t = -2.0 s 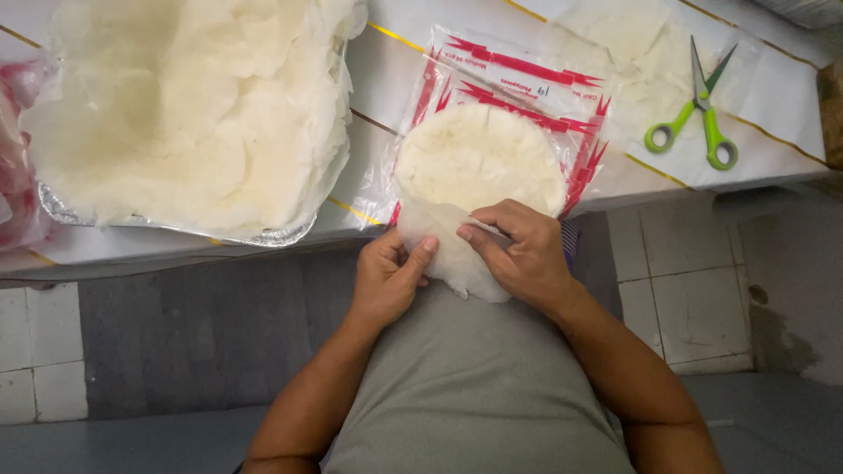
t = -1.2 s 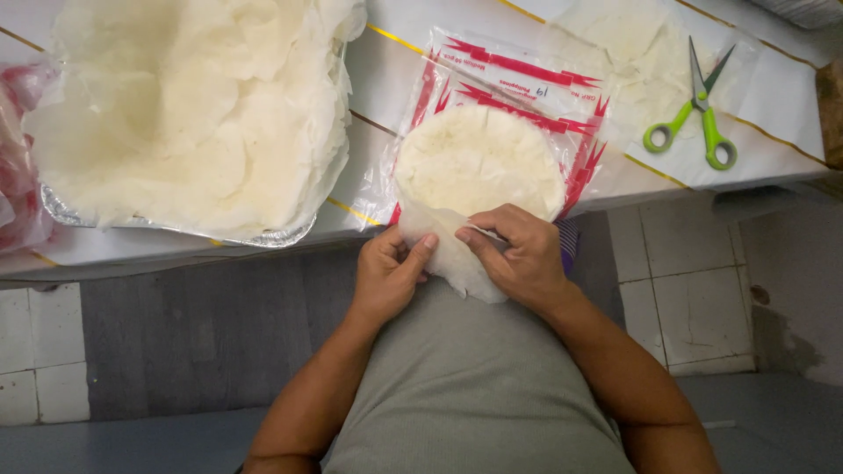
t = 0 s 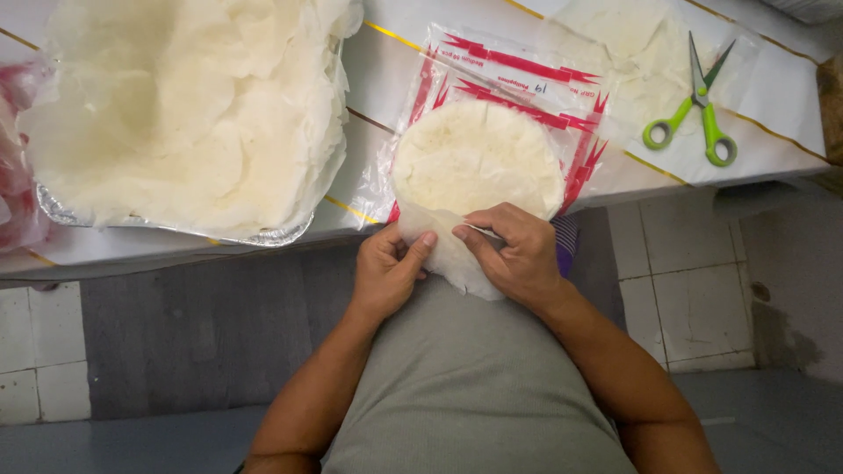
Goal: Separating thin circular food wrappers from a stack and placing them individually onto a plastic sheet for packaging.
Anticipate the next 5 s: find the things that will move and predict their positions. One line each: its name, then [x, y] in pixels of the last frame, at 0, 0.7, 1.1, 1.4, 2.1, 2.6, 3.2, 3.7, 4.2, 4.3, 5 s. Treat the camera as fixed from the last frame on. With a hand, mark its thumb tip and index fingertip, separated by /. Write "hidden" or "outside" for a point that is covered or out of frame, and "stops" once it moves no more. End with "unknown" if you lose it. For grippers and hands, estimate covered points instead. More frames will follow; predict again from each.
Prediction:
thin translucent round wrapper: [450, 249] [449, 250] [449, 252] [450, 252] [450, 252] [449, 251] [453, 243] [462, 226] stops
left hand: [431, 234]/[429, 243] [432, 236]/[430, 245] [433, 236]/[429, 241] [431, 235]/[431, 241] [432, 236]/[429, 243] [429, 236]/[430, 244] [434, 237]/[429, 240] [441, 208]/[434, 216] [443, 198]/[440, 212] [443, 200]/[440, 214] [451, 198]/[447, 208]
right hand: [458, 225]/[461, 221] [456, 226]/[462, 221] [456, 225]/[460, 223] [454, 226]/[459, 224] [453, 228]/[459, 223] [454, 227]/[458, 223] [452, 211]/[455, 208] [467, 197]/[475, 195] [488, 171]/[493, 185] [490, 171]/[494, 185] [476, 181]/[472, 189]

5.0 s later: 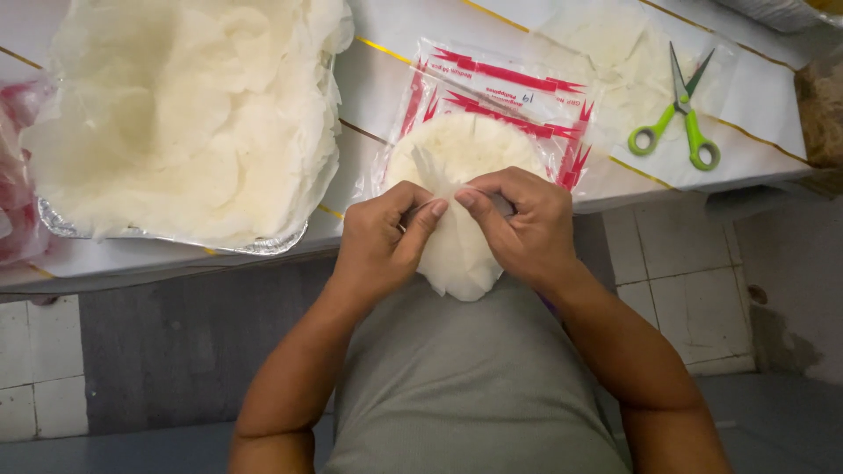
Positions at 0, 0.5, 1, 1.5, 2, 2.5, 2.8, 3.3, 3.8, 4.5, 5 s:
thin translucent round wrapper: [456, 230] [454, 231] [458, 227] [460, 229] [471, 203] [466, 200] [468, 199] [480, 194] [476, 189] [472, 189] [465, 204]
left hand: [440, 203]/[437, 214] [422, 204]/[425, 220] [419, 208]/[421, 221] [444, 191]/[440, 203] [447, 167]/[446, 184] [426, 165]/[432, 185] [432, 169]/[434, 180] [478, 146]/[479, 155] [449, 144]/[453, 156] [450, 154]/[455, 165] [465, 162]/[452, 149]
right hand: [463, 187]/[460, 194] [469, 180]/[467, 190] [483, 179]/[478, 193] [463, 206]/[476, 195] [498, 156]/[494, 168] [501, 158]/[496, 172] [508, 166]/[499, 181] [489, 161]/[500, 151] [508, 148]/[506, 159] [488, 153]/[499, 165] [477, 170]/[486, 184]

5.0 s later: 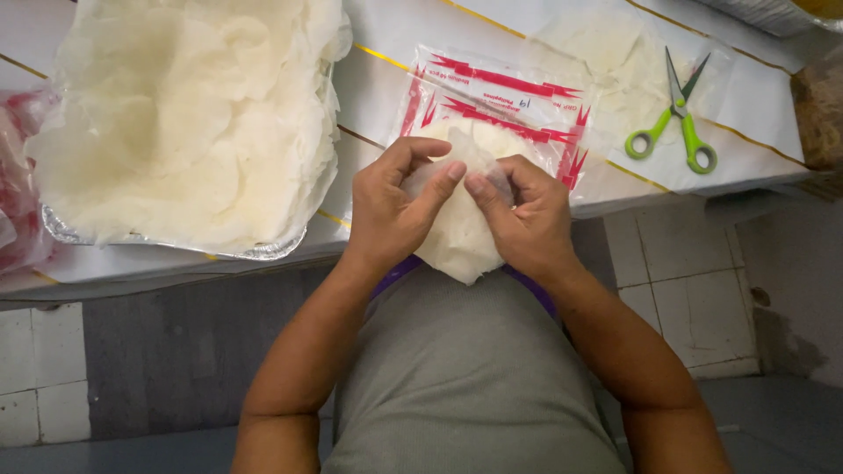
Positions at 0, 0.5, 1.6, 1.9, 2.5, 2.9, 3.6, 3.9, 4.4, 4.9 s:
thin translucent round wrapper: [461, 208] [466, 203] [465, 205] [464, 205] [456, 208] [457, 209] [453, 211] [460, 211] [465, 197] [466, 190]
left hand: [460, 166]/[448, 153] [444, 150]/[444, 160] [434, 159]/[435, 168] [431, 161]/[431, 167] [422, 160]/[423, 168] [422, 160]/[422, 166] [417, 161]/[417, 173] [425, 166]/[424, 176] [439, 171]/[438, 172] [434, 153]/[434, 163]
right hand: [472, 174]/[482, 188] [492, 166]/[494, 182] [493, 166]/[492, 184] [494, 167]/[493, 187] [497, 175]/[494, 189] [498, 176]/[495, 190] [490, 181]/[490, 190] [489, 180]/[487, 187] [486, 165]/[486, 175] [489, 157]/[487, 161]

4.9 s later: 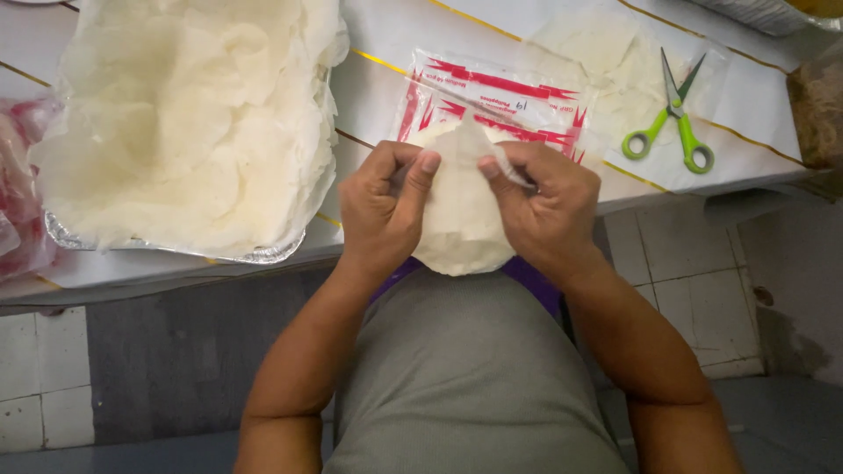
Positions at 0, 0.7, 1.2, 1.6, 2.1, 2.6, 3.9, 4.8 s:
thin translucent round wrapper: [462, 191] [465, 197] [466, 189] [458, 191] [462, 203] [459, 204] [457, 216] [454, 219]
left hand: [430, 155]/[431, 165] [431, 162]/[432, 171] [444, 146]/[444, 156] [433, 157]/[438, 168] [436, 167]/[440, 175] [424, 169]/[432, 178] [428, 182]/[431, 195] [423, 180]/[426, 192]
right hand: [485, 158]/[483, 162] [497, 163]/[495, 167] [491, 166]/[492, 157] [473, 182]/[477, 158] [483, 162]/[486, 172] [490, 169]/[488, 181] [487, 177]/[485, 185] [483, 183]/[482, 193]

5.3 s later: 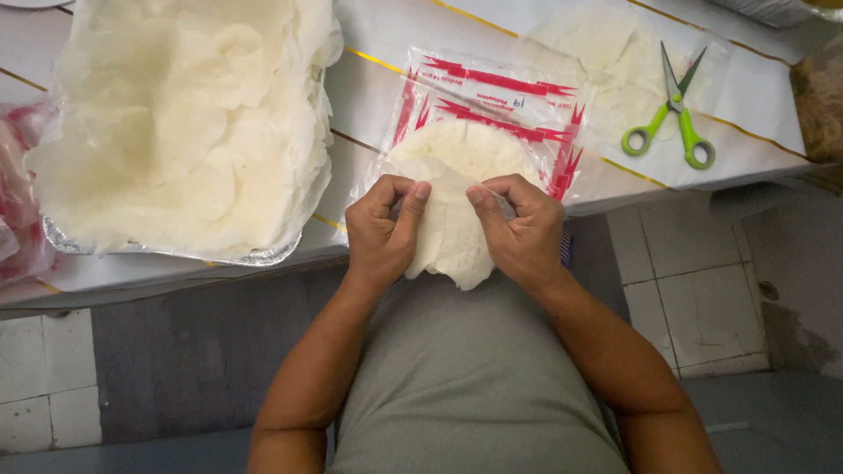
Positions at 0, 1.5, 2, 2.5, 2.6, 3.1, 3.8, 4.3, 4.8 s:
thin translucent round wrapper: [449, 220] [443, 219] [442, 219] [444, 218] [444, 218] [446, 218] [449, 213] [431, 213] [460, 219]
left hand: [419, 182]/[421, 195] [419, 181]/[420, 195] [418, 181]/[420, 194] [418, 183]/[420, 198] [418, 185]/[419, 198] [431, 203]/[429, 211] [418, 197]/[418, 200] [462, 227]/[419, 148] [445, 216]/[440, 210]
right hand: [475, 184]/[476, 197] [470, 186]/[471, 199] [466, 188]/[467, 200] [469, 187]/[471, 201] [471, 190]/[472, 201] [461, 211]/[465, 211] [458, 244]/[466, 203] [459, 216]/[457, 200] [472, 208]/[470, 186]

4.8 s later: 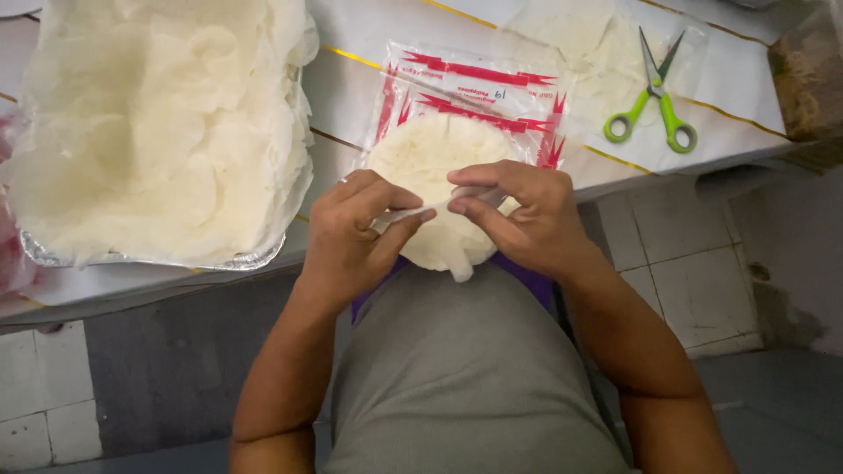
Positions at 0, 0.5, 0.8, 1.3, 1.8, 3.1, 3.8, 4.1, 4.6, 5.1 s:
thin translucent round wrapper: [443, 215] [426, 238] [439, 233] [457, 200] [472, 199] [467, 193] [455, 225] [460, 214] [475, 207] [470, 206]
left hand: [427, 212]/[422, 206] [415, 245]/[407, 207] [423, 215]/[423, 213] [425, 211]/[424, 207] [450, 245]/[452, 240] [452, 208]/[447, 182] [458, 210]/[452, 175] [459, 189]/[454, 181] [463, 189]/[463, 196] [437, 181]/[443, 189]
right hand: [453, 203]/[450, 181] [448, 216]/[442, 209] [443, 208]/[457, 178] [491, 199]/[512, 158] [482, 196]/[483, 170] [509, 206]/[518, 200] [482, 192]/[484, 172] [475, 193]/[466, 173] [491, 181]/[498, 190] [501, 176]/[503, 198]

